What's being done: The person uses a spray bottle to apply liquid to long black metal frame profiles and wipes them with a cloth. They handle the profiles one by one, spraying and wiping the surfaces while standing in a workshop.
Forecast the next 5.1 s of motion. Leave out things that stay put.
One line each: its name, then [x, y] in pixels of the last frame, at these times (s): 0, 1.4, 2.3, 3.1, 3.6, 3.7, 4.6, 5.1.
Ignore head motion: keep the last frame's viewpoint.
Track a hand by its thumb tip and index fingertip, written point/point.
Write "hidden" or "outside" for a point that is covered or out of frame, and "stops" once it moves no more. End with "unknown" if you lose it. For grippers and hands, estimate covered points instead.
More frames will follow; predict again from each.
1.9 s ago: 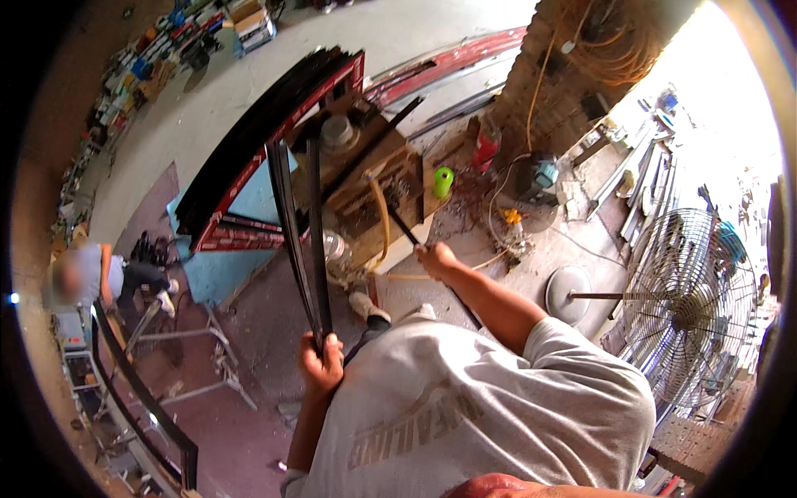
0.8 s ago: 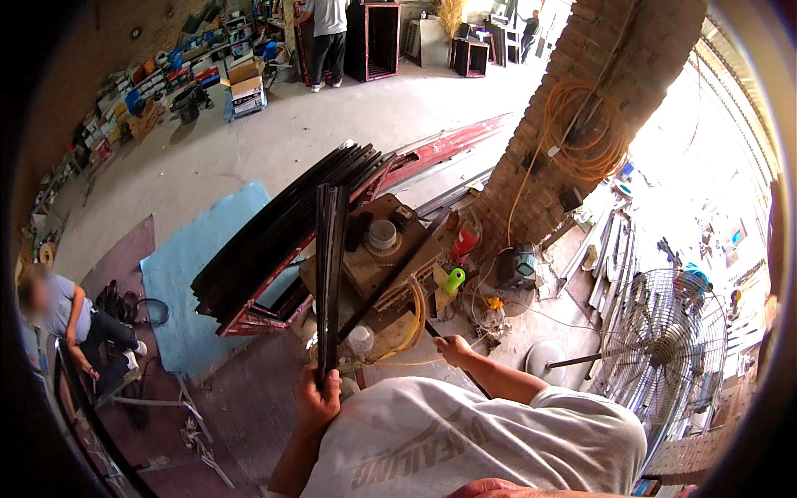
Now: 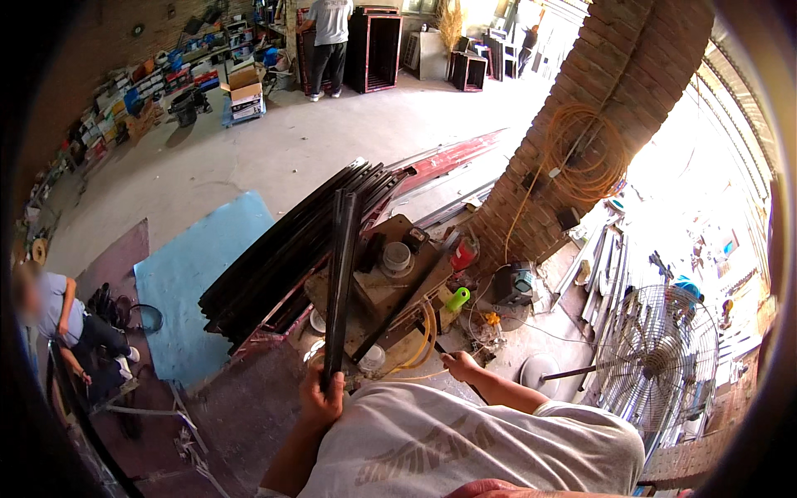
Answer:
bundle of black metal profiles: [340, 284] [332, 326] [364, 317] [361, 327] [378, 324] [380, 325] [355, 331] [360, 330]
long black metal profile: [456, 365] [453, 371] [449, 369] [448, 372] [480, 388] [496, 384] [448, 375] [443, 370]
left hand: [340, 375]/[333, 374] [357, 417]/[350, 422] [378, 410]/[369, 412] [377, 416]/[369, 418] stops
right hand: [441, 354]/[446, 366] [438, 354]/[440, 367] [442, 362]/[442, 373] [445, 370]/[446, 380] [486, 389]/[481, 393] [495, 376]/[491, 379] [445, 366]/[445, 384] [437, 359]/[439, 377]

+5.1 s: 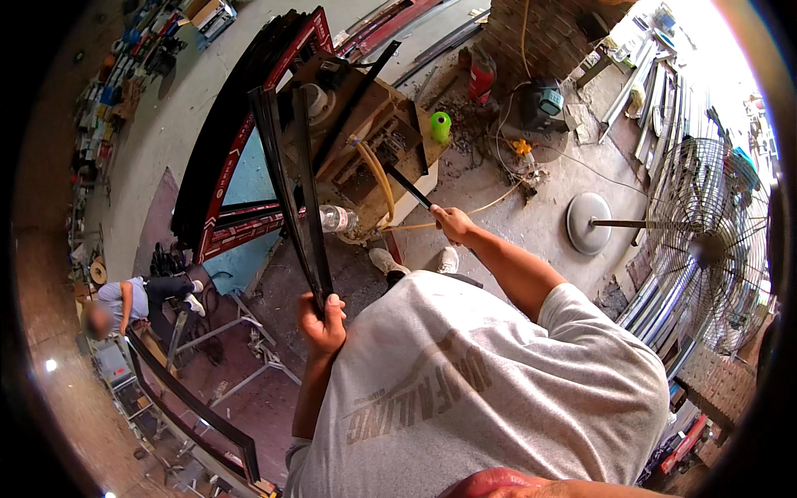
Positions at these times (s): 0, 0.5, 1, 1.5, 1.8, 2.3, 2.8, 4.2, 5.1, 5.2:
left hand: [333, 296]/[329, 300] [327, 296]/[325, 301] [321, 282]/[316, 283] [307, 275]/[304, 275] [301, 277]/[299, 277] [304, 279]/[302, 280] [315, 286]/[314, 289] [323, 294]/[322, 298] stops
right hand: [432, 205]/[441, 227] [428, 198]/[442, 221] [427, 193]/[439, 215] [431, 194]/[442, 215] [433, 195]/[442, 215] [432, 194]/[442, 214] [430, 193]/[440, 213] [420, 184]/[426, 198] stops

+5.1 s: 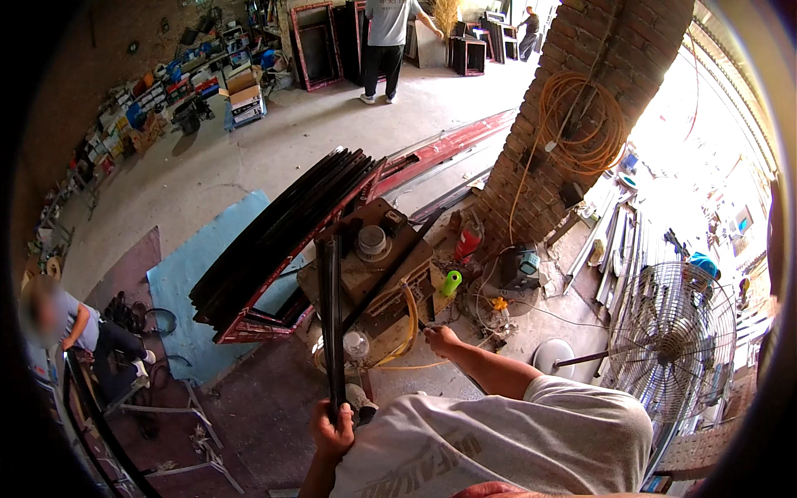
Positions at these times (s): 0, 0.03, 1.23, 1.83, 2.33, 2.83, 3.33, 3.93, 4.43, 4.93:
bundle of black metal profiles: [331, 324] [331, 324] [320, 320] [282, 320] [282, 327] [379, 329] [333, 318] [324, 323] [336, 323] [333, 321]
long black metal profile: [445, 351] [445, 351] [518, 278] [413, 277] [384, 277] [390, 272] stops
long black metal profile: hidden hidden hidden hidden hidden [386, 329] [480, 299] [444, 360] [446, 359] [451, 353]
left hand: [345, 406]/[340, 409] [345, 406]/[340, 408] [347, 404]/[343, 408] [332, 404]/[329, 408] [327, 410]/[325, 414] [358, 411]/[350, 412] [341, 411]/[342, 408] stops
right hand: [425, 328]/[428, 341] [425, 329]/[428, 342] [549, 257]/[543, 259] [442, 252]/[438, 254] [417, 244]/[417, 245] [381, 354]/[368, 347] [480, 304]/[474, 305] [437, 352]/[439, 364] [433, 344]/[435, 356] [439, 341]/[442, 353]

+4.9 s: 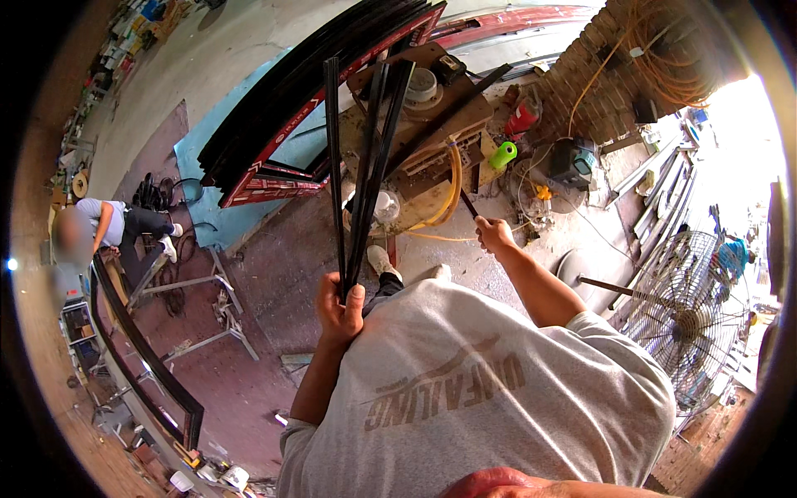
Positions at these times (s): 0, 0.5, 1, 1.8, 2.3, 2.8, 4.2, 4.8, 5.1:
bundle of black metal profiles: [361, 178] [379, 167] [387, 159] [358, 167] [342, 171] [348, 182] [372, 191] [373, 196] [384, 196]
long black metal profile: [487, 235] [481, 225] [486, 229] [489, 222] [490, 211] stops
left hand: [358, 288]/[350, 287] [355, 271]/[347, 269] [353, 258]/[341, 253] [354, 258]/[342, 255] [351, 272]/[339, 276] [359, 281]/[347, 286] [375, 286]/[366, 291] [375, 292]/[371, 289] [377, 291]/[373, 289]
right hand: [477, 218]/[478, 233] [467, 203]/[468, 220] [469, 206]/[470, 222] [476, 198]/[479, 212] [478, 189]/[480, 203] [475, 186]/[479, 200] stops

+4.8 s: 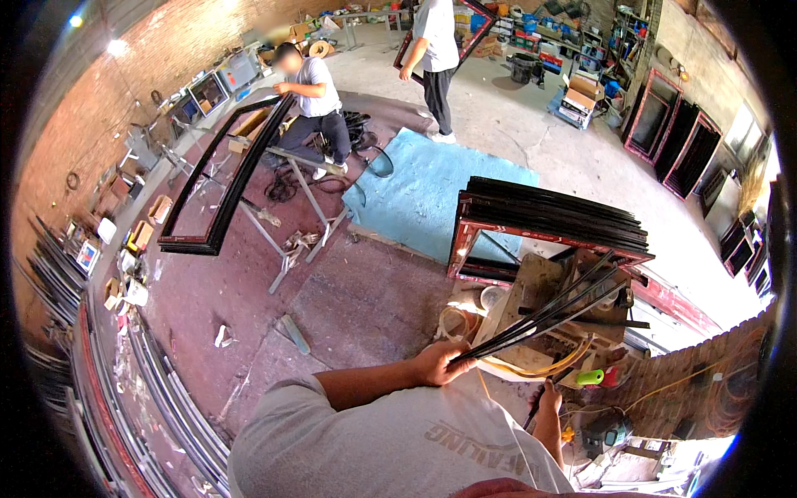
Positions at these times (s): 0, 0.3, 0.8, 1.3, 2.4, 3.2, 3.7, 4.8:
bundle of black metal profiles: [538, 319] [541, 325] [540, 329] [538, 326] [522, 309] [522, 308] [551, 328] [545, 293]
long black metal profile: [538, 401] [537, 403] [532, 410] [513, 430] [496, 438] [519, 408] [527, 418] [534, 416]
left hand: [473, 365]/[470, 361] [473, 366]/[470, 363] [474, 372]/[468, 371] [473, 371]/[467, 372] [472, 367]/[465, 370] [471, 366]/[463, 369] [482, 369]/[477, 364] [484, 336]/[480, 333]
right hand: [548, 379]/[541, 389] [548, 380]/[540, 391] [545, 379]/[539, 389] [515, 423]/[512, 426] [494, 443]/[486, 445] [523, 403]/[506, 417] [534, 404]/[522, 419] [544, 392]/[533, 407]

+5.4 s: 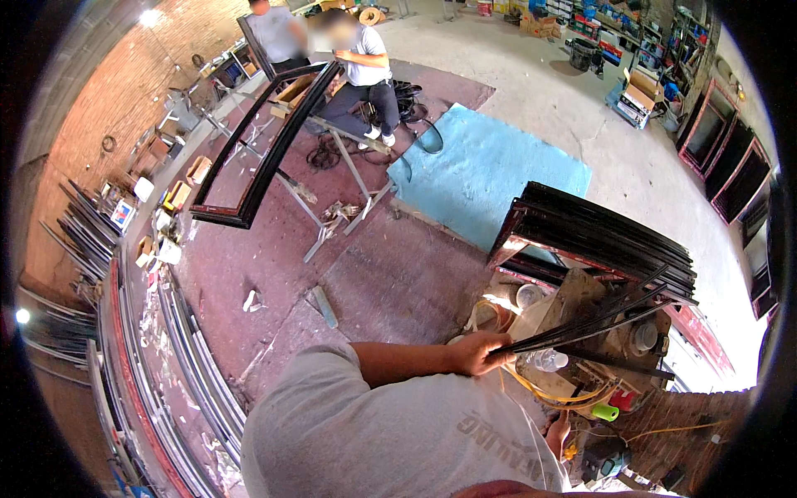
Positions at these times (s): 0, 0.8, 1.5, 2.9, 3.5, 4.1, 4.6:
bundle of black metal profiles: [583, 324] [583, 330] [582, 346] [572, 342] [531, 275] [580, 344] [577, 352]
left hand: [511, 359]/[509, 353] [506, 371]/[502, 366] [503, 380]/[502, 375] [491, 377]/[489, 375] [465, 349]/[459, 351] [496, 382]/[491, 376] [495, 386]/[492, 379]

